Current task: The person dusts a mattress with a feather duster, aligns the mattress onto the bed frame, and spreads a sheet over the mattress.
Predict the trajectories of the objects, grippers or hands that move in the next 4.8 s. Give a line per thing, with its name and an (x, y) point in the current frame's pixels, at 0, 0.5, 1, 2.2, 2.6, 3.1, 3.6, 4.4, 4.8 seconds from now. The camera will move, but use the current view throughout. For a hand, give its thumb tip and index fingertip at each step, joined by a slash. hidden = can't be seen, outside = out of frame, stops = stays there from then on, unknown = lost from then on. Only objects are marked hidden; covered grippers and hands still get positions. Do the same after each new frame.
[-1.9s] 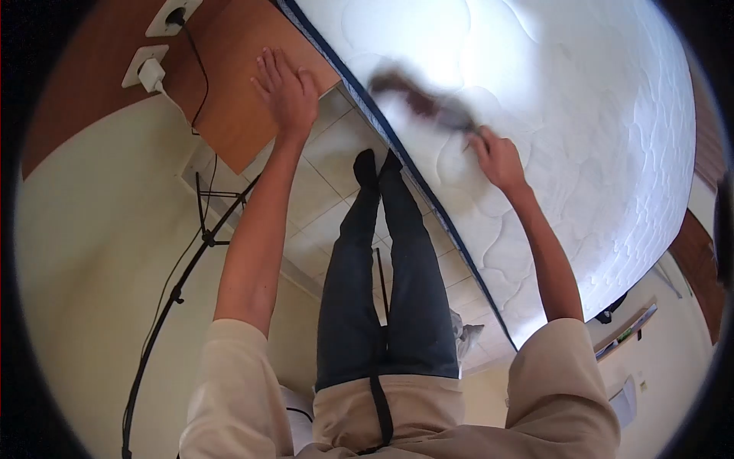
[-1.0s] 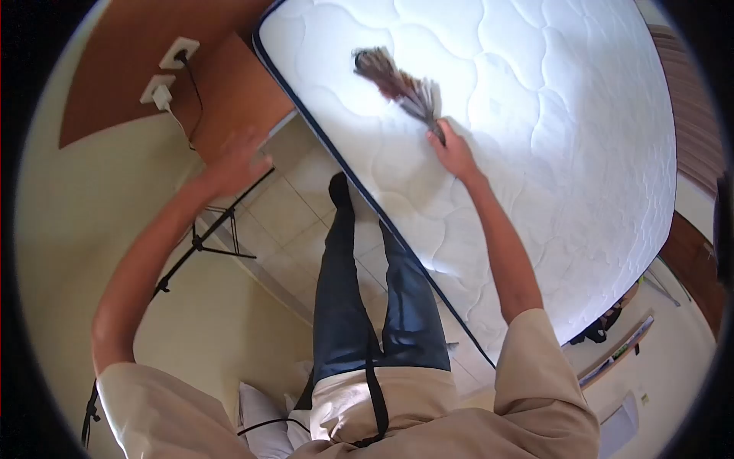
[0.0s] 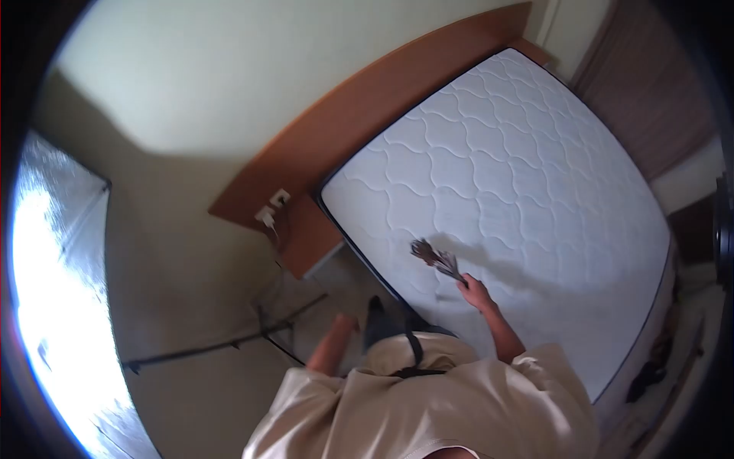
brown feather duster: (436, 259) (413, 268) (388, 246) (446, 244) (423, 280) (429, 305) (408, 320) (397, 296) (461, 311)
left hand: (357, 327)/(352, 318) (398, 273)/(383, 264) (394, 267)/(377, 257) (383, 259)/(368, 253) (406, 290)/(396, 279) (401, 298)/(393, 283) (425, 317)/(417, 309) (424, 335)/(427, 333) (421, 310)/(410, 309)
right hand: (458, 282)/(461, 279) (441, 277)/(443, 278) (414, 241)/(416, 241) (443, 267)/(446, 272) (444, 288)/(450, 292) (452, 314)/(455, 319) (432, 304)/(424, 297) (419, 296)/(419, 296) (479, 316)/(482, 318)

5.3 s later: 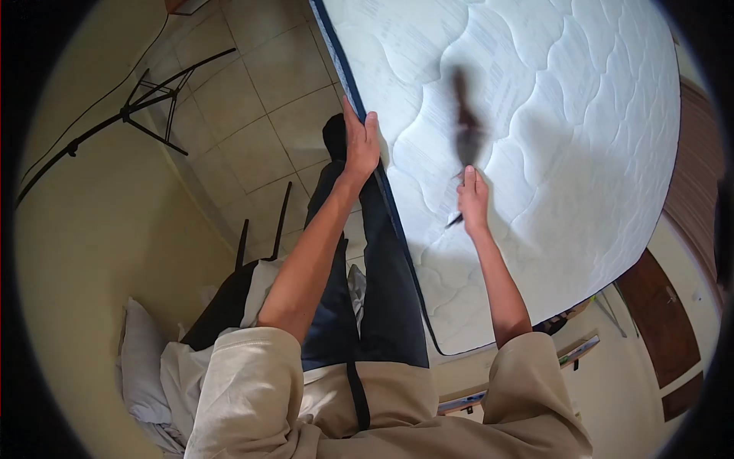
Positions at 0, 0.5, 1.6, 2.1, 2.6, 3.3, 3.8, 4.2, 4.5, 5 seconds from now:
brown feather duster: (467, 129) (468, 179) (476, 207) (471, 232) (498, 195) (454, 236) (464, 214) (480, 205) (482, 201) (457, 219)
left hand: (372, 112)/(345, 96) (382, 123)/(356, 102) (405, 146)/(391, 116) (428, 192)/(423, 169) (418, 215)/(419, 195) (404, 254)/(391, 235) (418, 261)/(397, 244) (416, 262)/(396, 241) (410, 261)/(391, 234) (409, 240)/(385, 228)
right hand: (468, 168)/(459, 184) (453, 220)/(450, 231) (452, 237)/(449, 246) (462, 261)/(460, 263) (480, 236)/(484, 234) (492, 236)/(493, 225) (481, 242)/(486, 231) (482, 239)/(489, 229) (484, 234)/(490, 231) (493, 244)/(490, 226)

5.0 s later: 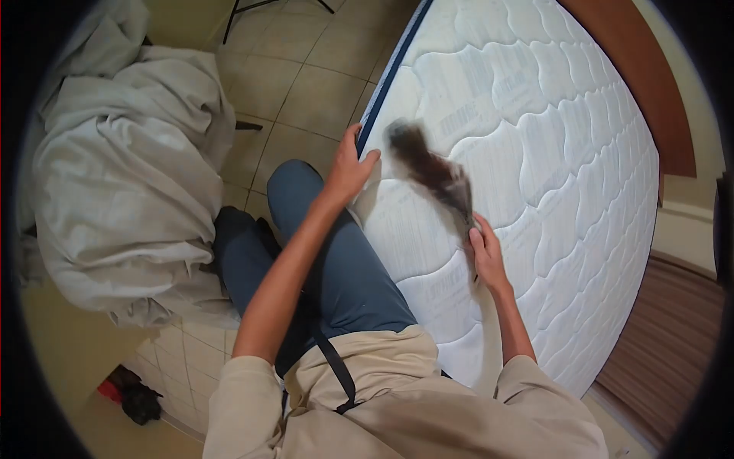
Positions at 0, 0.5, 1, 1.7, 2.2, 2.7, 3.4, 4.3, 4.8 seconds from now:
brown feather duster: (439, 178) (439, 133) (475, 81) (476, 24) (457, 3) (453, 104) (488, 153) (518, 141) (503, 113)
left hand: (377, 151)/(359, 127) (366, 132)/(360, 120) (363, 131)/(359, 121) (432, 84)/(420, 56) (431, 85)/(420, 56) (429, 87)/(418, 58) (387, 174)/(371, 140) stops
right hand: (475, 228)/(471, 217) (472, 183)/(469, 167) (496, 124)/(492, 115) (498, 59)/(498, 52) (496, 22)/(493, 18) (496, 133)/(494, 132) (477, 210)/(485, 195) (482, 174)/(490, 159) (488, 171)/(486, 158)

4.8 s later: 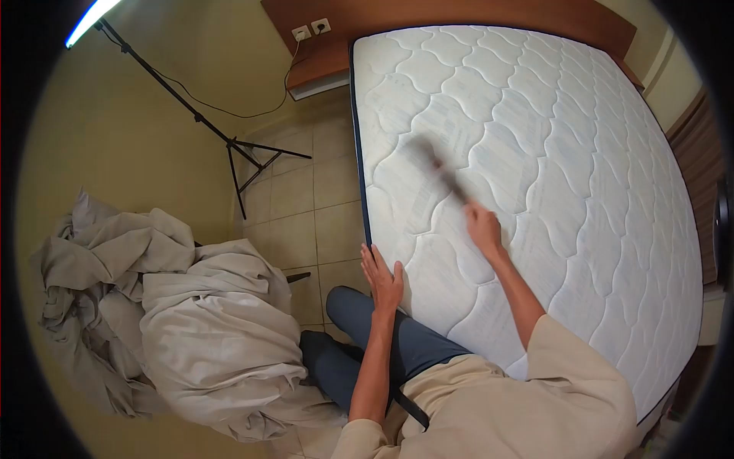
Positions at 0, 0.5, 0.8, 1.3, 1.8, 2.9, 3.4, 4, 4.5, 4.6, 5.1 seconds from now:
brown feather duster: (442, 171) (393, 167) (391, 141) (410, 138) hidden (459, 422) outside outside outside outside outside
left hand: (397, 263)/(371, 246) (394, 260)/(370, 242) (393, 258)/(369, 240) (389, 259)/(368, 238) (386, 264)/(375, 242) (428, 358)/(429, 333) (450, 411)/(461, 391) (445, 436)/(459, 422) (444, 454)/(458, 441) outside/(461, 451) outside
right hand: (458, 218)/(454, 209) (433, 175)/(430, 166) (421, 167)/(422, 158) (425, 160)/(432, 153) (441, 196)/(446, 189) (434, 446)/outside outside outside outside outside outside

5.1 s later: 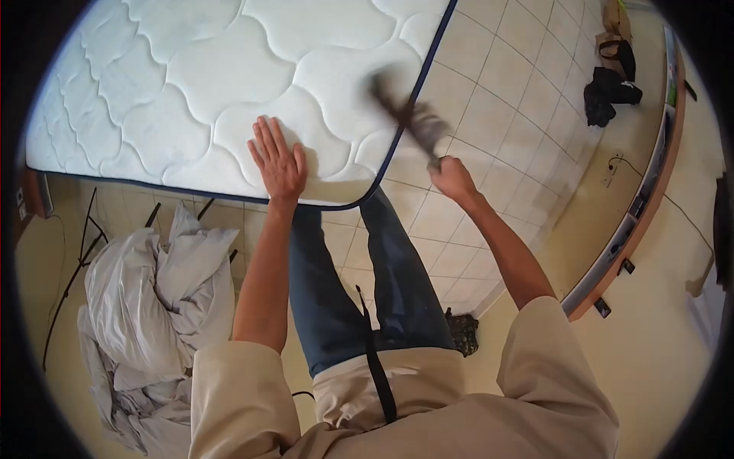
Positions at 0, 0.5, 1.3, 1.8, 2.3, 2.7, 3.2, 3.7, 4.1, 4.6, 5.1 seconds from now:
brown feather duster: (412, 118) (423, 86) (447, 73) (435, 61) outside outside outside outside outside outside outside
left hand: (297, 142)/(272, 117) (293, 144)/(268, 118) (422, 49)/(415, 17) outside outside outside outside unknown
right hand: (434, 169)/(439, 172) (449, 138)/(451, 138) (448, 99)/(438, 110) (426, 69)/(413, 84) (460, 16)/(441, 28) outside outside outside outside outside outside

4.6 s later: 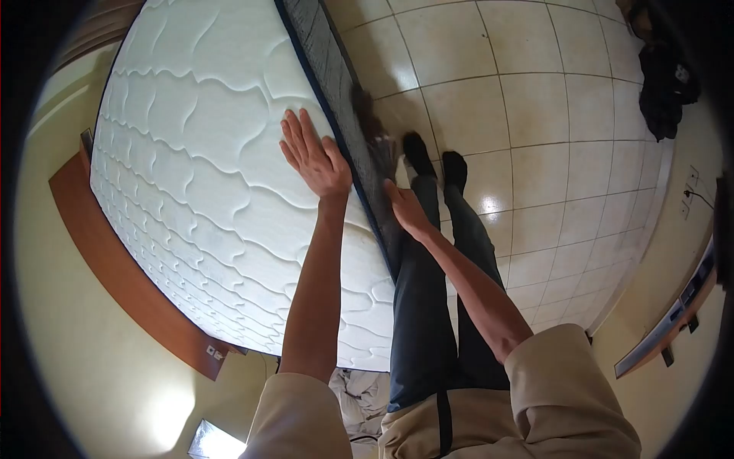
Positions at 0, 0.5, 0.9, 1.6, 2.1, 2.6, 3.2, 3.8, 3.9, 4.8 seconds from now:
brown feather duster: (376, 138) (356, 96) (347, 58) outside outside (360, 30) (339, 31) (348, 35) (336, 132) (348, 111)
left hand: (324, 137)/(302, 109) (295, 60)/(271, 39) (275, 29)/(255, 13) (279, 36)/(255, 16) (230, 26)/(221, 21) (212, 44)/(213, 36) (245, 143)/(232, 127) (249, 144)/(233, 128) (254, 143)/(237, 128) (304, 47)/(283, 28)
right hand: (386, 179)/(395, 207) (366, 146)/(373, 173) (351, 93)/(360, 123) outside outside outside (394, 39)/(404, 40) (385, 61)/(391, 55) (390, 97)/(389, 89) (375, 158)/(371, 173)

